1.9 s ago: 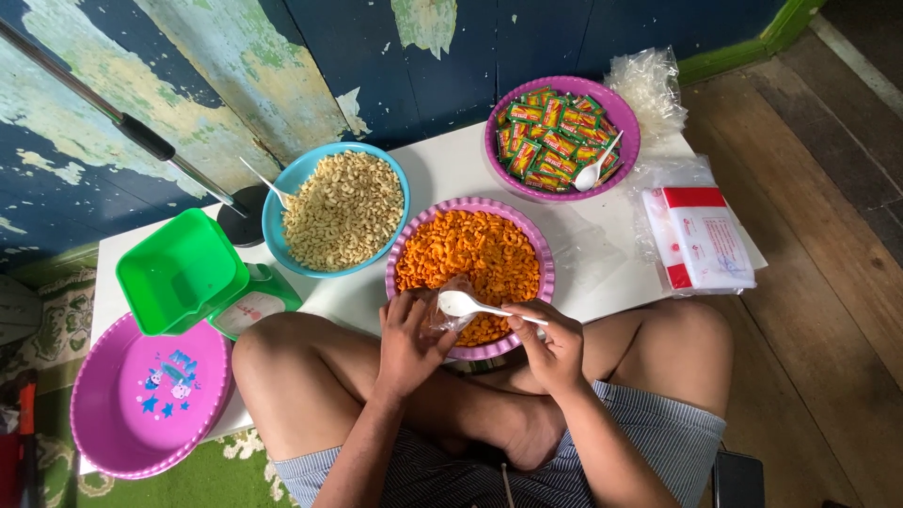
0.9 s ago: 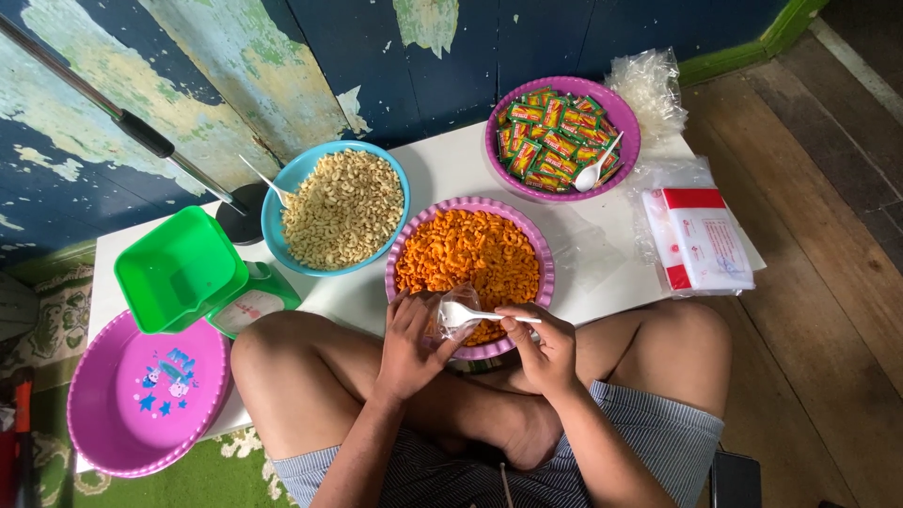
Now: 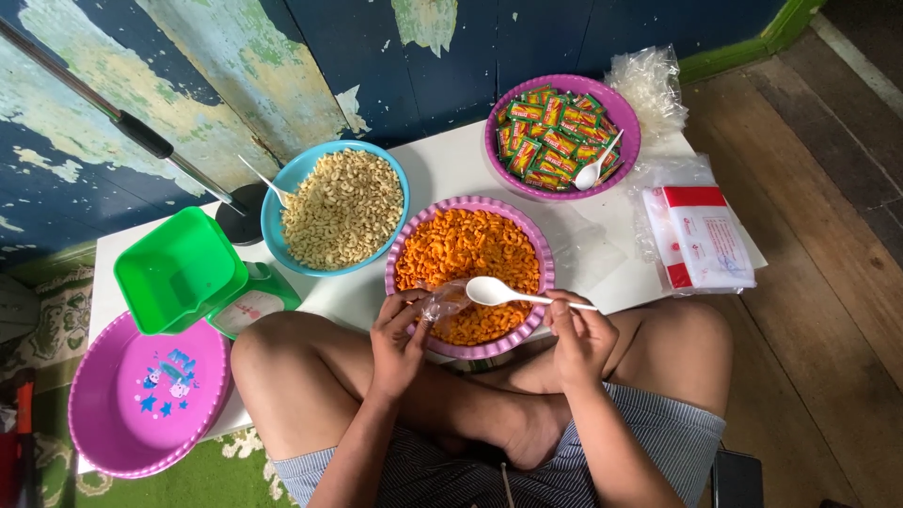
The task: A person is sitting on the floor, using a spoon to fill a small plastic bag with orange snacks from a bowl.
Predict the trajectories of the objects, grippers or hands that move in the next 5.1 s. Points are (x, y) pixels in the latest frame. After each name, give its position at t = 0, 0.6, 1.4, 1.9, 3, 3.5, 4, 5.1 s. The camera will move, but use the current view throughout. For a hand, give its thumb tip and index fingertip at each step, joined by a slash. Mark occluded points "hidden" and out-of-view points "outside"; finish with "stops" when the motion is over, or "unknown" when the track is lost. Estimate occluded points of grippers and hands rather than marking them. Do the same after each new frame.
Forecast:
white plastic spoon: (519, 296) (533, 280) (528, 285) (531, 289) (487, 324) (483, 317) (489, 306) (518, 290)
small clear plastic bag: (443, 302) (424, 302) (429, 300) (442, 303) (461, 313) (466, 320) (471, 316) (486, 291)
left hand: (433, 309)/(437, 302) (403, 291)/(414, 310) (432, 302)/(421, 300) (444, 315)/(431, 303) (452, 318)/(452, 311) (453, 321)/(453, 314) (466, 331)/(445, 297) (454, 319)/(454, 318)
right hand: (554, 303)/(547, 292) (564, 283)/(559, 274) (560, 287)/(554, 279) (568, 294)/(561, 284) (503, 325)/(489, 322) (496, 318)/(482, 315) (510, 309)/(498, 303) (552, 292)/(547, 283)

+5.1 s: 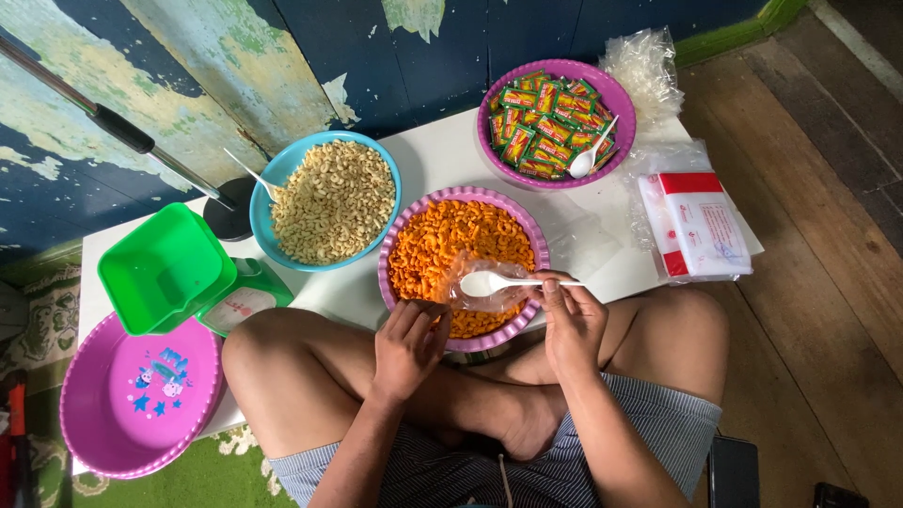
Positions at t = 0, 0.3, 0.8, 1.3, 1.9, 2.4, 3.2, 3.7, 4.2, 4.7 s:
white plastic spoon: (512, 282) (515, 285) (502, 296) (497, 297) (497, 290) (550, 272) (532, 280) (534, 279) (529, 278) (541, 280)
small clear plastic bag: (480, 284) (484, 287) (475, 300) (470, 302) (461, 298) (429, 281) (413, 271) (415, 272) stops
left hand: (447, 313)/(447, 313) (449, 320)/(439, 321) (446, 330)/(426, 327) (462, 341)/(439, 310) (438, 308)/(437, 301) (402, 296)/(405, 294) (388, 294)/(390, 295) stops
right hand: (547, 283)/(542, 274) (551, 283)/(544, 276) (536, 289)/(527, 283) (528, 292)/(520, 286) (534, 290)/(525, 282) (581, 270)/(576, 264) (544, 278)/(540, 274) (550, 269)/(547, 265) stops

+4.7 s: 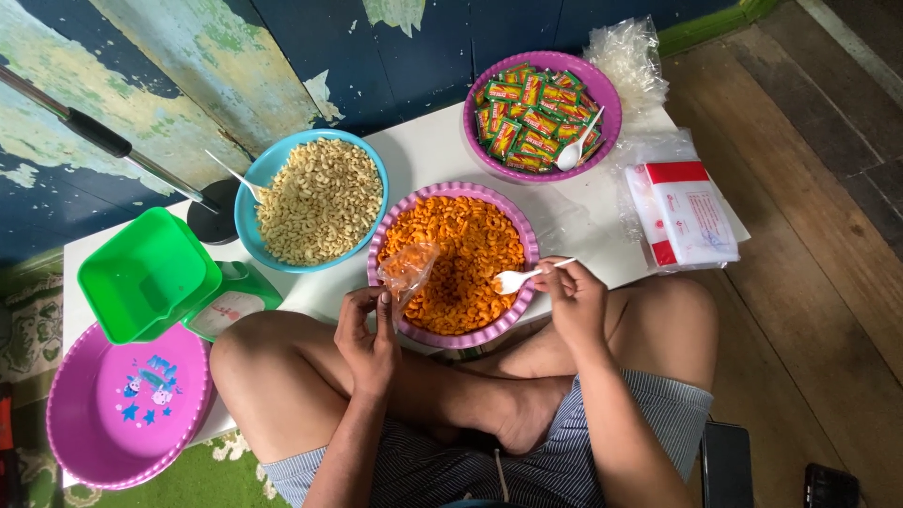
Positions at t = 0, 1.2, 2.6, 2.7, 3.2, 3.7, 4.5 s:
white plastic spoon: (531, 274) (519, 276) (517, 275) (514, 278) (491, 294) (474, 304) (541, 260)
small clear plastic bag: (408, 272) (409, 273) (446, 289) (449, 289) (453, 301) (445, 297) (399, 266)
left hand: (383, 293)/(385, 295) (384, 292)/(388, 295) (421, 303)/(428, 302) (422, 304)/(427, 303) (425, 314)/(430, 312) (406, 312)/(412, 302) (371, 286)/(370, 286)
right hand: (546, 265)/(541, 261) (538, 264)/(535, 260) (555, 273)/(547, 264) (551, 275)/(543, 266) (513, 297)/(505, 288) (487, 317)/(482, 301) (556, 263)/(554, 258)

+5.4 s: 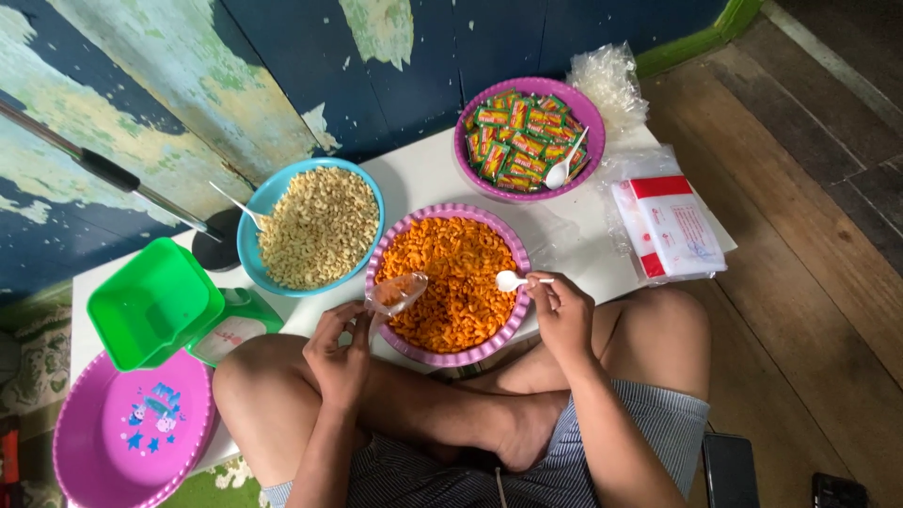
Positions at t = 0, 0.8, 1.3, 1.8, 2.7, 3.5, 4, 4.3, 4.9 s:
white plastic spoon: (525, 281) (523, 274) (524, 273) (525, 273) (520, 272) (492, 291) (477, 303) (472, 307) (471, 307)
small clear plastic bag: (397, 294) (397, 295) (398, 294) (398, 293) (404, 299) (418, 307) stops
left hand: (367, 309)/(368, 309) (369, 311)/(370, 309) (370, 310)/(370, 310) (372, 309)/(370, 309) (375, 315)/(373, 312) (386, 319)/(390, 317) (387, 321)/(393, 319) (393, 323)/(396, 319) (395, 325)/(398, 321)
right hand: (535, 282)/(530, 277) (532, 276)/(529, 269) (532, 272)/(531, 265) (536, 270)/(534, 264) (540, 269)/(537, 266) (522, 296)/(518, 284) (502, 308)/(501, 295) (493, 317)/(490, 300) (492, 322)/(489, 305)

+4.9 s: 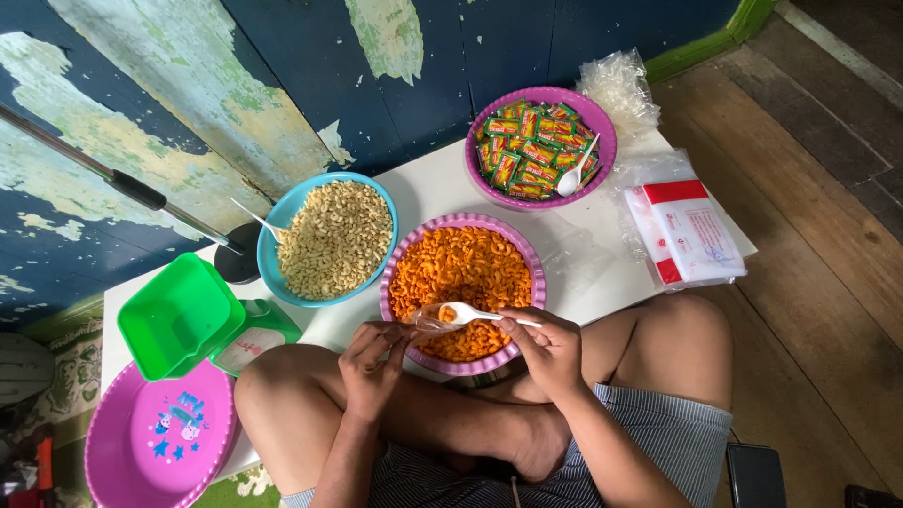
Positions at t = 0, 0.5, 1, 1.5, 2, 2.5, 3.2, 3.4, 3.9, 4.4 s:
white plastic spoon: (484, 315) (484, 313) (485, 311) (484, 315) (483, 317) (484, 316) (542, 285) (538, 285) (546, 281) (537, 292)
small clear plastic bag: (435, 319) (438, 320) (439, 320) (437, 320) (440, 320) (439, 321) (402, 303) (394, 302) (385, 300) (382, 301)
left hand: (409, 333)/(412, 329) (409, 332)/(413, 329) (408, 333)/(413, 330) (409, 333)/(412, 329) (416, 329)/(413, 331) (416, 329)/(414, 330) (380, 321)/(380, 319) (373, 317)/(370, 317) (376, 312)/(367, 314) (367, 312)/(366, 313)
right hand: (506, 329)/(503, 313) (506, 328)/(503, 310) (507, 325)/(504, 308) (504, 330)/(503, 314) (500, 326)/(494, 318) (501, 324)/(495, 316) (574, 286)/(570, 279) (566, 285)/(564, 279) (570, 278)/(571, 272) (542, 290)/(544, 286)

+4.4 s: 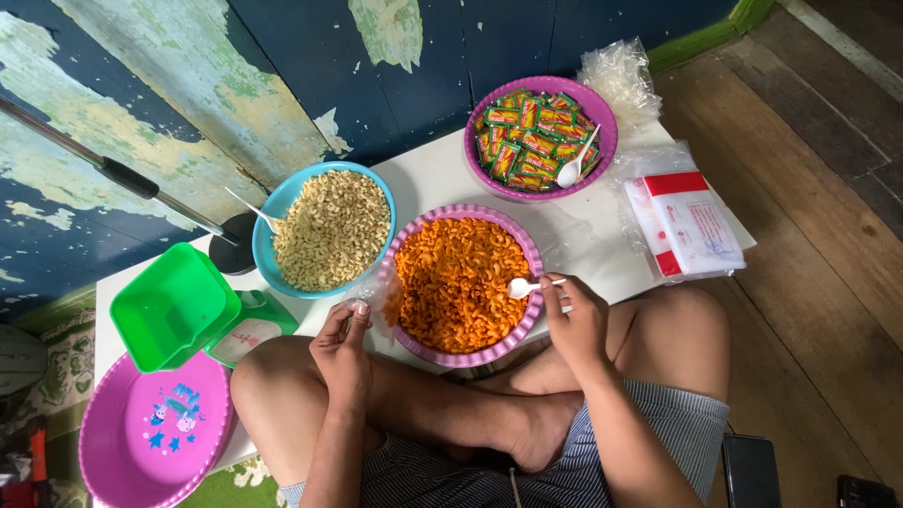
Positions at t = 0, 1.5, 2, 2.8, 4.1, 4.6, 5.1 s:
white plastic spoon: (536, 285) (516, 282) (538, 270) (536, 272) (535, 271) (523, 275) (502, 296)
small clear plastic bag: (380, 294) (384, 290) (385, 290) (386, 288) (390, 289) (404, 298) (424, 311)
left hand: (364, 305)/(364, 306) (368, 306)/(367, 304) (370, 306)/(369, 304) (372, 307)/(369, 306) (376, 308)/(372, 306) (390, 314)/(382, 311) (412, 323)/(403, 317)
right hand: (541, 284)/(543, 279) (531, 287)/(520, 285) (554, 272)/(549, 270) (560, 268)/(555, 266) (559, 267)/(556, 266) (553, 274)/(550, 268) (534, 294)/(528, 285)

